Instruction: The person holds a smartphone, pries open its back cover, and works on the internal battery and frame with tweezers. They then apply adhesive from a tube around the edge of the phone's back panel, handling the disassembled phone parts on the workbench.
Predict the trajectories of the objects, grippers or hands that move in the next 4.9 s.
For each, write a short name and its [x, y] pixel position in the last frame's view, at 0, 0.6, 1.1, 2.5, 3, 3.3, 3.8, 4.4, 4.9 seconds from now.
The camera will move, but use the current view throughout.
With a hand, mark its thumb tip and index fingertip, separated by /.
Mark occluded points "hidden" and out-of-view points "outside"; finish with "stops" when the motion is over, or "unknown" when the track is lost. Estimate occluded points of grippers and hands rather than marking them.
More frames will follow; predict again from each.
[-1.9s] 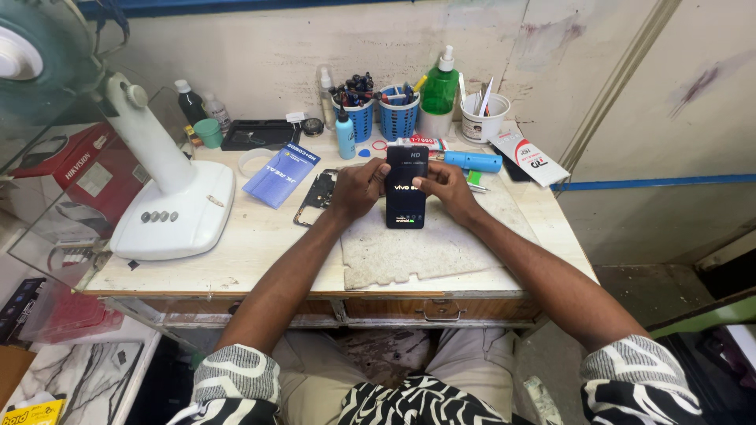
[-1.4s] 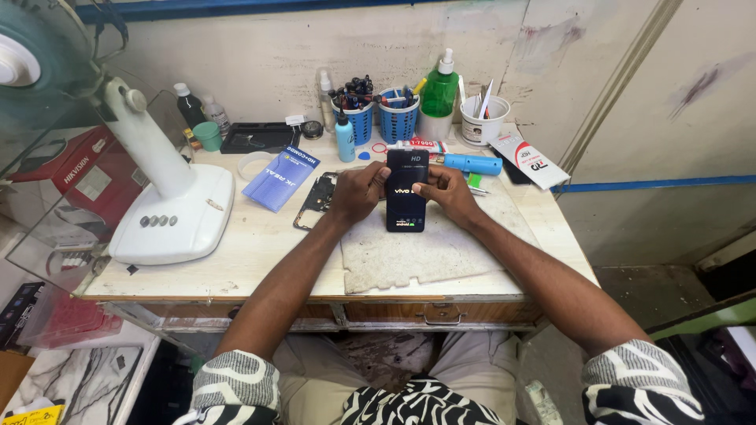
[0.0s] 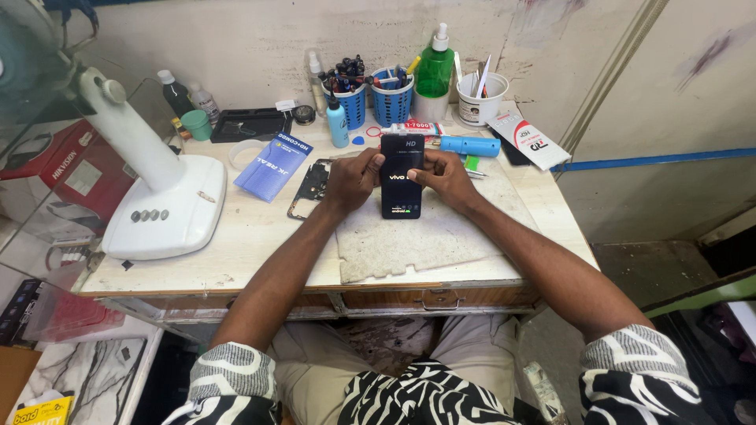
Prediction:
right hand: [411, 175]/[405, 163] [411, 175]/[405, 163] [413, 174]/[408, 163] [415, 177]/[408, 161] [415, 175]/[408, 161] [416, 176]/[407, 163] [414, 174]/[407, 163] [431, 146]/[415, 170] [416, 169]/[410, 173]

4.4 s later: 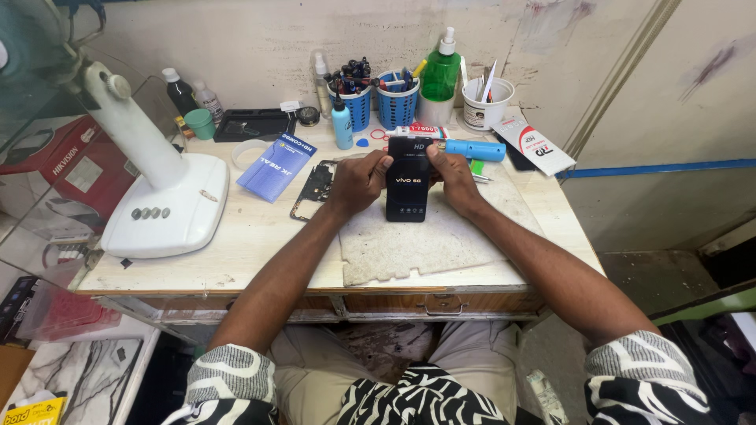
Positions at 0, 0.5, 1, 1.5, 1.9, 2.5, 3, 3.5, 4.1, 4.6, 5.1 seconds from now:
right hand: [436, 150]/[418, 174] [420, 172]/[414, 177] [424, 160]/[423, 182] [439, 149]/[420, 178] [440, 148]/[423, 177] [426, 157]/[430, 183] [431, 169]/[433, 184] [435, 153]/[423, 179] [433, 170]/[429, 184] [432, 161]/[428, 183] [444, 152]/[424, 179]

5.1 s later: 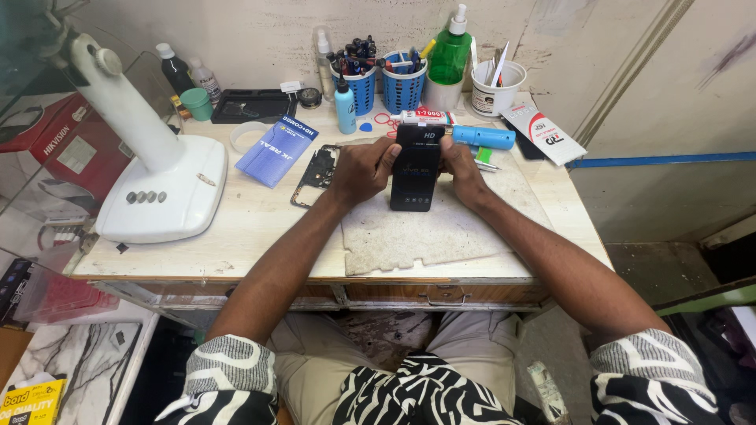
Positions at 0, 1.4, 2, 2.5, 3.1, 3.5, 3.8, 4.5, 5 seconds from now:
left hand: [397, 147]/[397, 149] [397, 148]/[397, 149] [397, 147]/[397, 149] [397, 149]/[396, 150] [396, 147]/[397, 151] [397, 148]/[396, 152] [397, 147]/[396, 152] [384, 132]/[387, 146] [392, 138]/[398, 155]
right hand: [450, 139]/[428, 166] [432, 153]/[425, 177] [431, 154]/[425, 177] [431, 155]/[425, 176] [432, 154]/[424, 175] [431, 155]/[424, 174] [432, 155]/[425, 176] [413, 186]/[406, 148] [423, 161]/[410, 161]

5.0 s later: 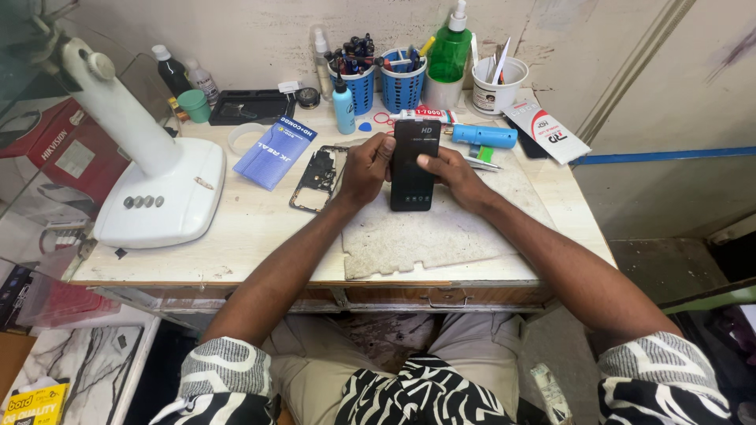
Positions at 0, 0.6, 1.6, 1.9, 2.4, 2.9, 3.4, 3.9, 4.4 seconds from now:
right hand: [424, 160]/[411, 160] [416, 198]/[404, 156] [412, 206]/[402, 157] [425, 200]/[402, 151] [423, 202]/[403, 157] [402, 189]/[402, 164] [410, 181]/[403, 169] [399, 190]/[406, 171] [410, 185]/[405, 167]

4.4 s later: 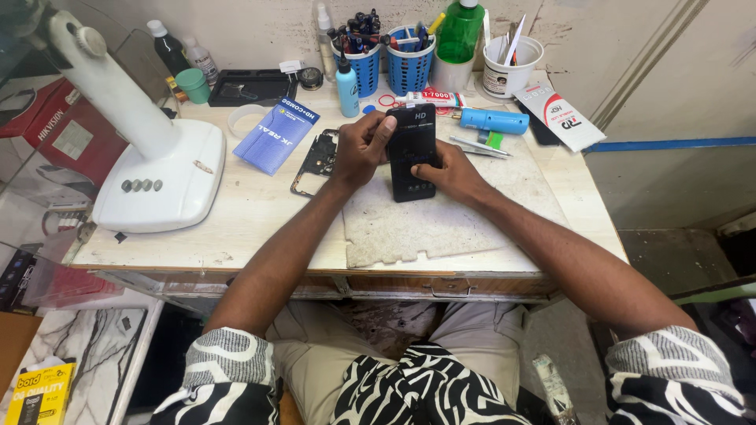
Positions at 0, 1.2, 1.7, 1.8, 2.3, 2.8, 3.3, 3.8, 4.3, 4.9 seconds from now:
right hand: [415, 171]/[410, 153] [403, 182]/[409, 154] [429, 184]/[407, 154] [433, 182]/[410, 155] [414, 177]/[406, 157] [425, 176]/[408, 158] [415, 186]/[406, 154] [409, 180]/[406, 153] [427, 179]/[408, 152] [409, 186]/[410, 141]

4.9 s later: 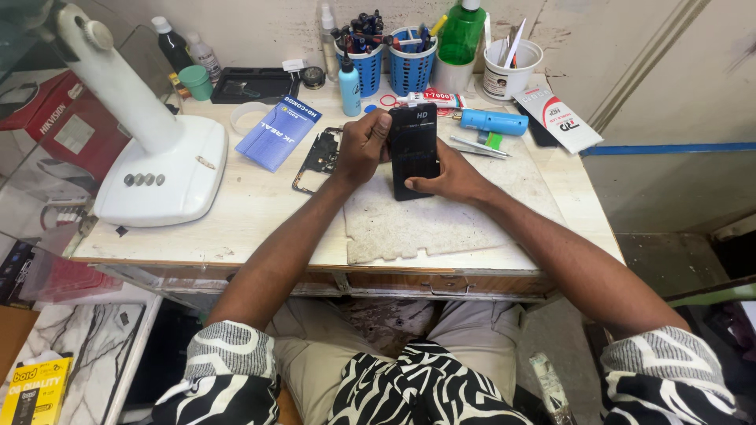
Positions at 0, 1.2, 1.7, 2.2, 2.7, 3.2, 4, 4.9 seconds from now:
right hand: [409, 185]/[410, 141] [419, 169]/[404, 152] [430, 161]/[410, 154] [432, 154]/[414, 157] [437, 132]/[417, 147] [434, 134]/[426, 123] [430, 135]/[423, 125] [412, 186]/[411, 149]

